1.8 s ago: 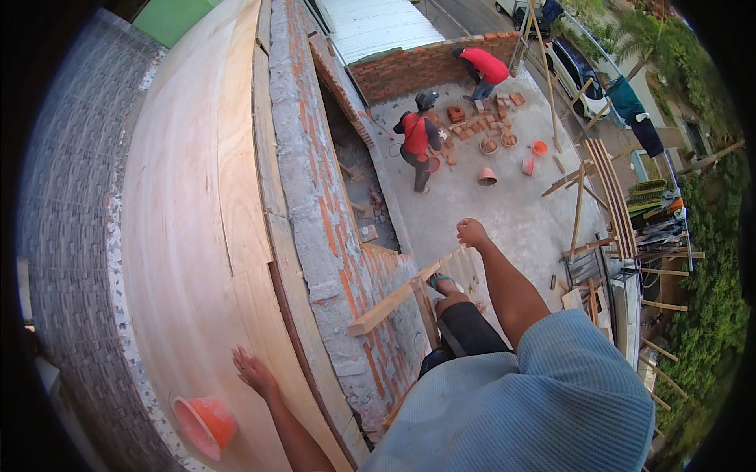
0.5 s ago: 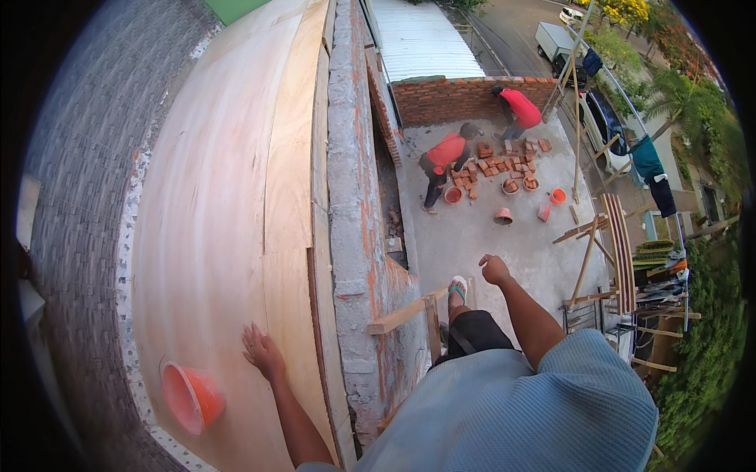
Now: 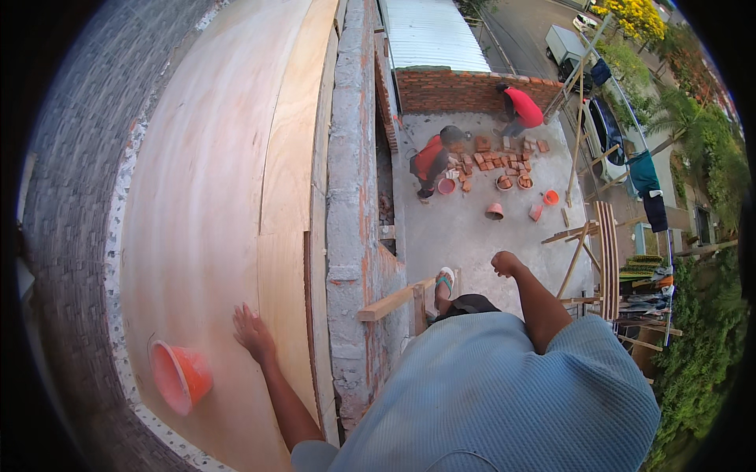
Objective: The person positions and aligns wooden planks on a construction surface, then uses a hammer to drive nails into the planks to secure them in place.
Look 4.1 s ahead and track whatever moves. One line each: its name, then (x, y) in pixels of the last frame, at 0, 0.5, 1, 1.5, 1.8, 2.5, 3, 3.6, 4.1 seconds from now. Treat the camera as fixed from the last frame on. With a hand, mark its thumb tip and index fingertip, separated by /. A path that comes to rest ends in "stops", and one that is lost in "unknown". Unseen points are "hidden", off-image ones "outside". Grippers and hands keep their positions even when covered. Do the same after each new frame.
hatchet with wooden handle: hidden hidden hidden hidden hidden (397, 171) (397, 171) (404, 190) (401, 209)
right hand: (490, 264)/(492, 267) (481, 249)/(481, 252) (489, 258)/(490, 260) (495, 269)/(494, 271) (496, 272)/(494, 268) (457, 188)/(459, 187) (433, 182)/(445, 186) (439, 206)/(441, 208) (469, 231)/(465, 233)

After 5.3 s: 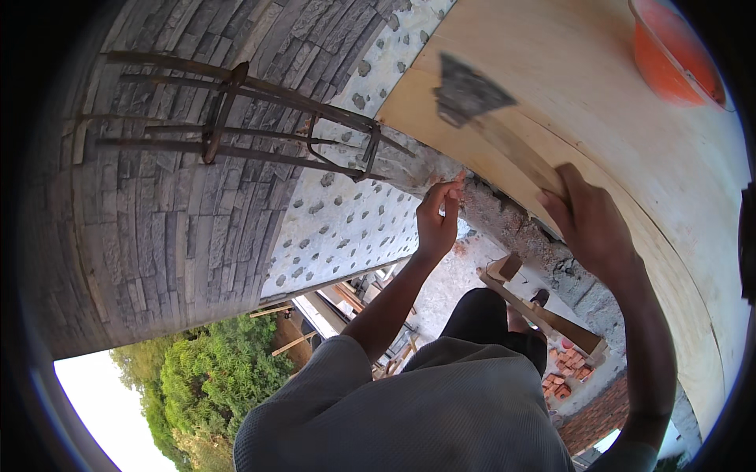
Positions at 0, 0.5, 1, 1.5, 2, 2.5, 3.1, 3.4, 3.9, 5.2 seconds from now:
hatchet with wooden handle: (510, 144) (420, 99) (396, 109) (419, 86) (420, 141) (429, 144) (575, 328) (551, 321) (612, 372) (490, 214)
narrow plywood strip: (555, 171) (555, 171) (517, 187) (523, 182) (542, 207) (549, 212) (547, 154) (555, 160) (615, 192) (560, 89)
left hand: (453, 193)/(457, 186) (438, 202)/(449, 204) (478, 162)/(480, 170) (485, 170)/(485, 171) (478, 160)/(485, 163) (474, 159)/(482, 166) (486, 95)/(488, 114) (484, 96)/(486, 113) (476, 95)/(478, 92) (352, 181)/(359, 179)
right hand: (545, 197)/(558, 185) (464, 125)/(483, 121) (448, 124)/(467, 118) (457, 100)/(476, 94) (478, 162)/(493, 147) (479, 157)/(493, 140) (580, 356)/(586, 344) (568, 339)/(575, 328) (554, 351)/(564, 335) (531, 252)/(535, 244)

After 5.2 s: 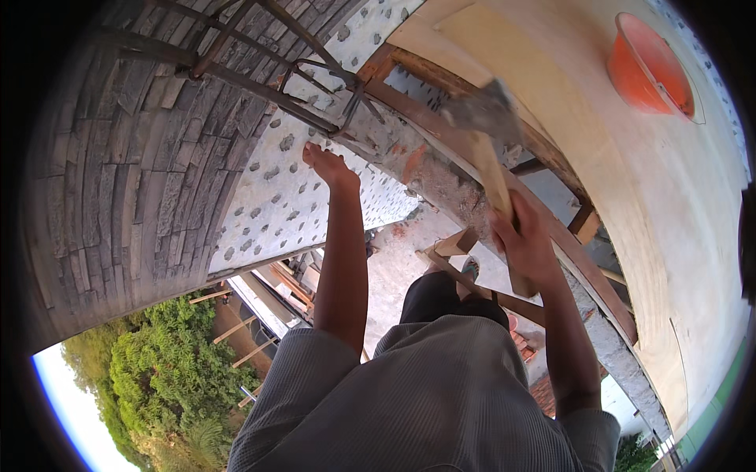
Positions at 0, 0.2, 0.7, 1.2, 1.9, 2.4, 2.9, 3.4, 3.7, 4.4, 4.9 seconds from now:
hatchet with wooden handle: (489, 163) (411, 100) (427, 96) (418, 112) (413, 106) (432, 65) (415, 106) (424, 74) (426, 76) (427, 73) (406, 101)
left hand: (308, 146)/(314, 145) (314, 135)/(323, 119) (319, 139)/(325, 127) (318, 143)/(318, 135) (324, 144)/(316, 140) (326, 146)/(318, 142) stops
right hand: (495, 221)/(498, 214) (429, 127)/(438, 137) (435, 117)/(444, 141) (431, 115)/(448, 139) (430, 106)/(452, 126) (434, 91)/(449, 115) (430, 109)/(450, 123) (431, 99)/(452, 115) (430, 99)/(449, 112) (426, 96)/(446, 112) (423, 107)/(447, 119)

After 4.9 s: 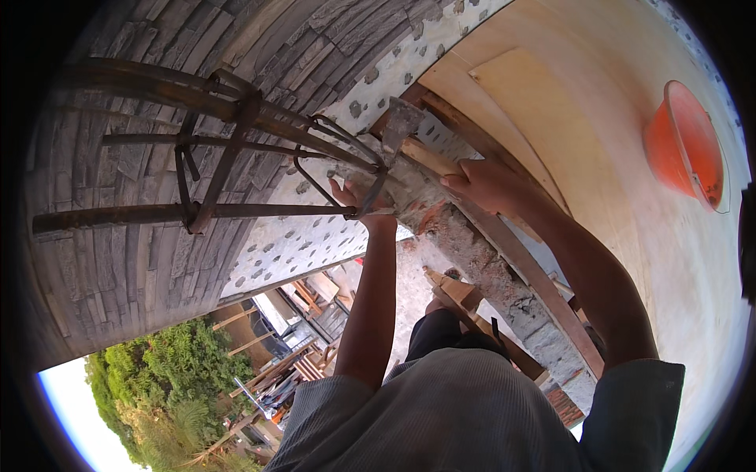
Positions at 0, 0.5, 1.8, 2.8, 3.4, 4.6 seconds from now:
hatchet with wooden handle: (431, 158) (473, 136) (455, 168) (500, 229) (517, 270) (450, 137)
left hand: (348, 184)/(339, 174) (346, 184)/(337, 173) (344, 181)/(337, 174) (348, 182)/(346, 171) (377, 176)/(398, 161) (342, 176)/(340, 164)
right hand: (448, 170)/(470, 181) (469, 178)/(489, 188) (473, 201)/(489, 189) (498, 269)/(511, 263) (518, 307)/(527, 290) (447, 152)/(462, 158)

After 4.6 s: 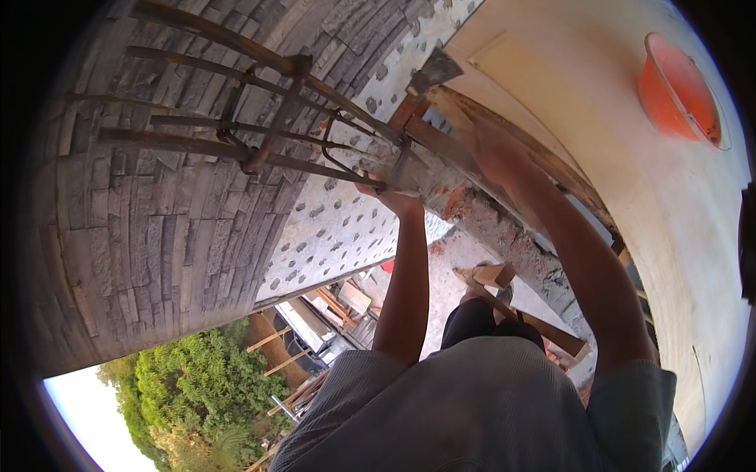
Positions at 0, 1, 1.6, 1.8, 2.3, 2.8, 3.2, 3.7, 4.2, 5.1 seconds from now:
hatchet with wooden handle: (461, 120) (467, 110) (459, 128) (455, 149) (440, 126) (440, 142) (441, 147) (448, 89) (445, 145) (706, 266)
right hand: (460, 133)/(476, 139) (469, 154)/(484, 148) (481, 167)/(490, 154) (482, 167)/(487, 151) (466, 169)/(468, 151) (463, 159)/(474, 145) (474, 163)/(472, 147) (470, 148)/(470, 135) (478, 169)/(480, 152) (697, 291)/(697, 297)

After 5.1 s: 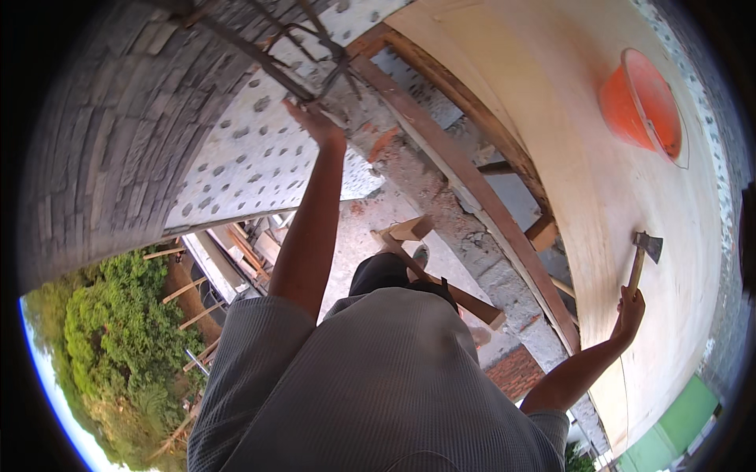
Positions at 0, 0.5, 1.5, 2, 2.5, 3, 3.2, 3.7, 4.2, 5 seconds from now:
hatchet with wooden handle: (638, 267) (631, 284) stops
narrow plywood strip: (553, 147) (553, 147) (553, 147) (564, 160) (520, 185) (510, 170) (509, 171) (515, 168) (512, 162) (508, 170)
left hand: (301, 101)/(290, 95) (399, 175)/(403, 160) (426, 84)/(395, 59) (493, 200)/(500, 194) (479, 161)/(481, 162) (457, 143)/(462, 144) (456, 142)/(460, 143) (462, 137)/(466, 140) (453, 132)/(456, 134) (445, 125)/(438, 150)
right hand: (624, 288)/(624, 293) (588, 235)/(588, 226) (545, 290)/(543, 281) (586, 277)/(578, 274) (564, 321)/(556, 320) (567, 297)/(557, 299) (564, 296)/(555, 296) (561, 293)/(552, 291) (552, 281)/(548, 274) (553, 277)/(543, 272)

